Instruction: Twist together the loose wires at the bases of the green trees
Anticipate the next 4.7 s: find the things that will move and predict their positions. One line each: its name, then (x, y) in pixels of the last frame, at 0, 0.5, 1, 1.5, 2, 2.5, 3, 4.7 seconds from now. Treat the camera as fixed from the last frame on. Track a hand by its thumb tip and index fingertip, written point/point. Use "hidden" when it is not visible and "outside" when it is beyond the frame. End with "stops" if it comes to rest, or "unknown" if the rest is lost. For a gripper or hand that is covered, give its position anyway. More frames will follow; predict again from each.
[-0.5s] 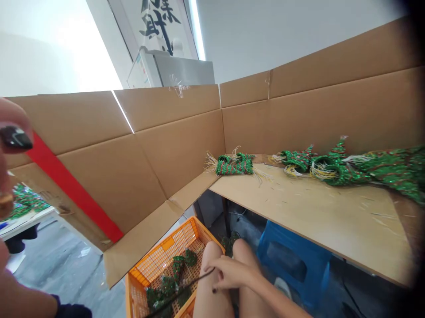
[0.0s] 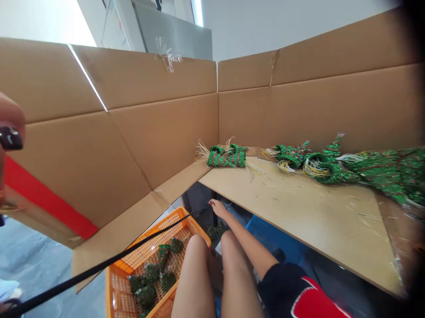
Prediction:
orange plastic basket: (151, 269) (151, 269) (151, 269) (151, 269) (169, 261) (166, 283) (170, 293) (170, 293)
black cable: (123, 254) (81, 261) (123, 214) (120, 227) (109, 303) (112, 290) outside outside
right hand: (207, 203)/(208, 201) (224, 233)/(222, 242) (222, 278)/(217, 280) (207, 259)/(205, 258) (197, 246)/(196, 247) (196, 238)/(199, 242) (199, 243)/(203, 247) (199, 247)/(203, 251)

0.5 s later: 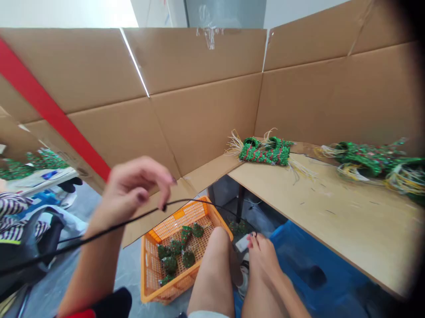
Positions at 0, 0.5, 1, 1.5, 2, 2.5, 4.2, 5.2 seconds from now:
orange plastic basket: (181, 252) (181, 252) (181, 252) (191, 242) (188, 260) (190, 269) stops
black cable: (126, 223) (156, 192) (154, 202) (144, 258) (146, 250) (149, 273) (153, 291) (153, 289)
left hand: (143, 178)/(162, 183) (186, 259)/(187, 260) (185, 286)/(186, 271) (184, 287)/(187, 279) (196, 302)/(200, 300) (192, 275)/(189, 278) unknown
right hand: (252, 234)/(248, 242) (247, 279)/(240, 278) (230, 253)/(228, 251) (220, 237)/(219, 237) (219, 230)/(222, 233) (222, 235)/(226, 240) (221, 238)/(225, 244) (220, 235)/(223, 240)

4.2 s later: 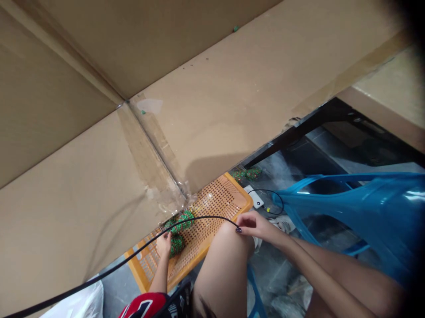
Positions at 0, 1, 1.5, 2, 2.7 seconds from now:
black cable: (143, 247) (142, 246) (134, 229) stops
right hand: (235, 230)/(239, 230) (233, 226)/(236, 226) (190, 257)/(190, 257) (166, 257)/(164, 250) (168, 263)/(167, 251)

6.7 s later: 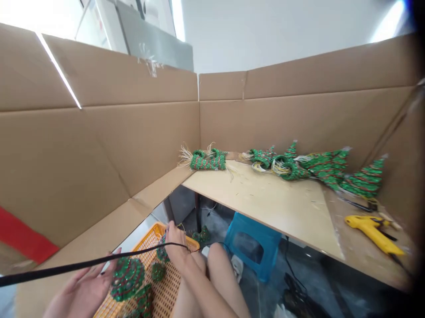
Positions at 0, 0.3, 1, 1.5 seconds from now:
small green tinsel tree: (127, 276) (159, 231) (209, 162) (210, 172)
small green tinsel tree: hidden (188, 223) (229, 164) (230, 179)

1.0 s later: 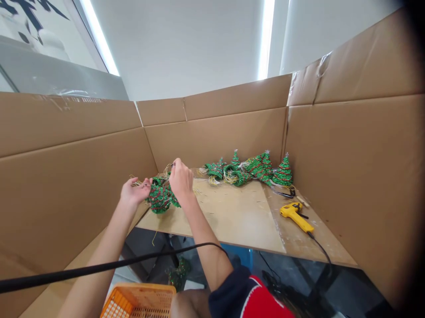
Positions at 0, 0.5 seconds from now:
small green tinsel tree: (159, 196) (165, 205)
small green tinsel tree: (175, 197) (185, 208)
left hand: (139, 180)/(146, 178) (152, 184)/(156, 182)
right hand: (176, 167)/(173, 166) (185, 182)/(182, 181)

